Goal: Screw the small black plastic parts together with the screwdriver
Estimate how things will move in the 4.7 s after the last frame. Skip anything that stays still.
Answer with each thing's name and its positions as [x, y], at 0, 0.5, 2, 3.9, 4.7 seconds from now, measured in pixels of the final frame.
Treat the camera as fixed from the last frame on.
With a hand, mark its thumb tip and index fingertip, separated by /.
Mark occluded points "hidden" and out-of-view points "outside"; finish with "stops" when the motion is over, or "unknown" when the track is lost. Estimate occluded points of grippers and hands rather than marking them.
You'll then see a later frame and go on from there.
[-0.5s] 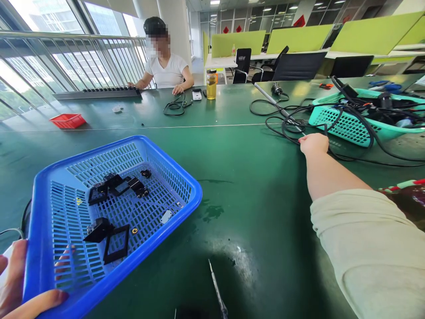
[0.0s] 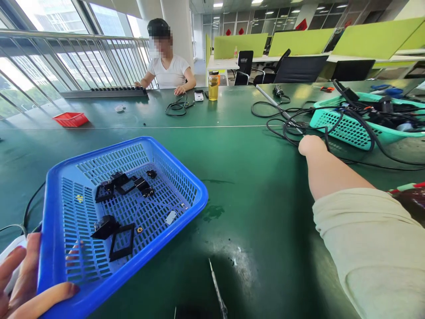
blue plastic basket: hidden [152, 220] [158, 211] [273, 123] [281, 127]

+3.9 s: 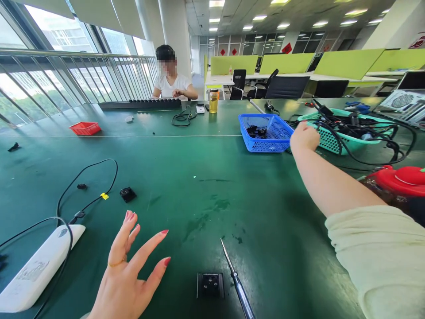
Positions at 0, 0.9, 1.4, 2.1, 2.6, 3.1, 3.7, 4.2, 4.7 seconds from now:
screwdriver: [237, 282] [237, 282] [237, 272] [265, 227] [264, 230] [267, 247] [269, 265] [280, 275] [280, 275]
square black plastic part: [210, 285] [210, 285] [213, 288] [217, 270] stops
black plastic housing: [127, 194] [127, 194] [127, 194] [127, 194] [130, 207] [109, 225] [104, 256] stops
white power bank with cable: [41, 266] [41, 266] [41, 266] [41, 266] [41, 266] [41, 266] [41, 266] [41, 266] [57, 248]
left hand: [161, 251]/[166, 236] [153, 271]/[163, 258] [209, 314]/[211, 273] [183, 217]/[175, 203] [130, 205]/[132, 205] [111, 218]/[106, 209] [115, 229]/[109, 213] [110, 240]/[102, 218] [78, 248]/[67, 227]

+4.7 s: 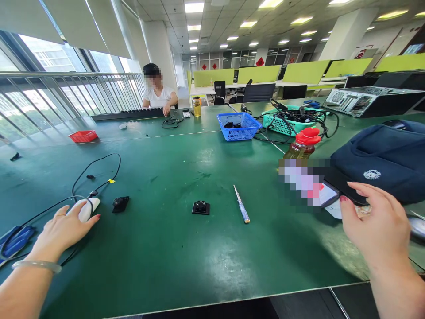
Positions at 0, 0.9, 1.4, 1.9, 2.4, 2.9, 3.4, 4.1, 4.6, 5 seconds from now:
screwdriver: [241, 205] [241, 205] [240, 204] [239, 192] [247, 176] [236, 183] [227, 198] [210, 219] stops
white power bank with cable: [78, 216] [100, 206] [97, 212] stops
left hand: [97, 212]/[85, 201] [115, 204]/[107, 194] [168, 215]/[168, 194] [201, 211]/[209, 204] [201, 207]/[206, 198] [201, 206]/[206, 199] [202, 208]/[205, 194] [201, 208]/[204, 198] stops
right hand: [343, 195]/[346, 182] [317, 197]/[314, 187] [246, 214]/[252, 216] [247, 197]/[246, 202] [247, 176]/[246, 177] [235, 179]/[236, 184] [225, 198]/[224, 200] [210, 229]/[214, 230] [202, 233]/[203, 223] [208, 226]/[208, 227]

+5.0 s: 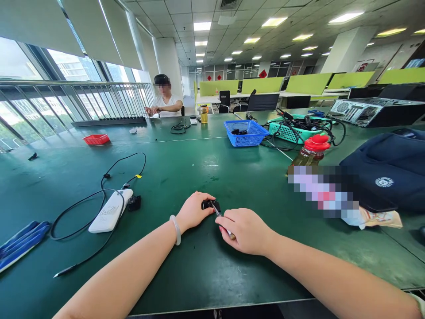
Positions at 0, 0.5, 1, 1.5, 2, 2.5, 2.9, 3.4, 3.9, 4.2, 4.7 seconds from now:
screwdriver: [222, 221] [221, 222] [230, 213] [223, 223] [226, 224] [229, 221] [245, 197] [233, 207] [240, 201] [235, 200] [232, 198]
right hand: [223, 227]/[222, 228] [218, 229]/[221, 232] [225, 215]/[230, 223] [216, 227]/[226, 231] [218, 227]/[228, 231] [223, 225]/[229, 229] [240, 192]/[240, 200] [229, 208]/[231, 210] [240, 197]/[241, 203] [231, 199]/[234, 200] [231, 198]/[226, 187]

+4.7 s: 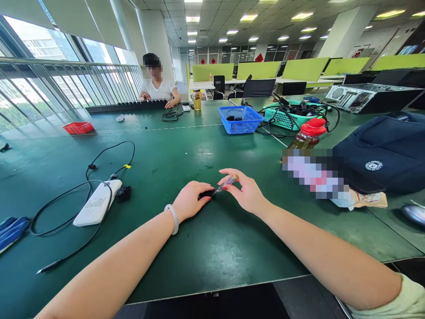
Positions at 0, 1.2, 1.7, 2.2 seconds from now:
screwdriver: [225, 184] [231, 181] [240, 178] [243, 176]
square black plastic part: [207, 194] [210, 190] [198, 184] hidden
left hand: [209, 197]/[215, 190] [213, 198]/[215, 181] [200, 188]/[202, 175] [173, 172]/[176, 168]
right hand: [224, 185]/[219, 174] [228, 180]/[226, 180] [240, 172]/[238, 175] [242, 172]/[239, 175]

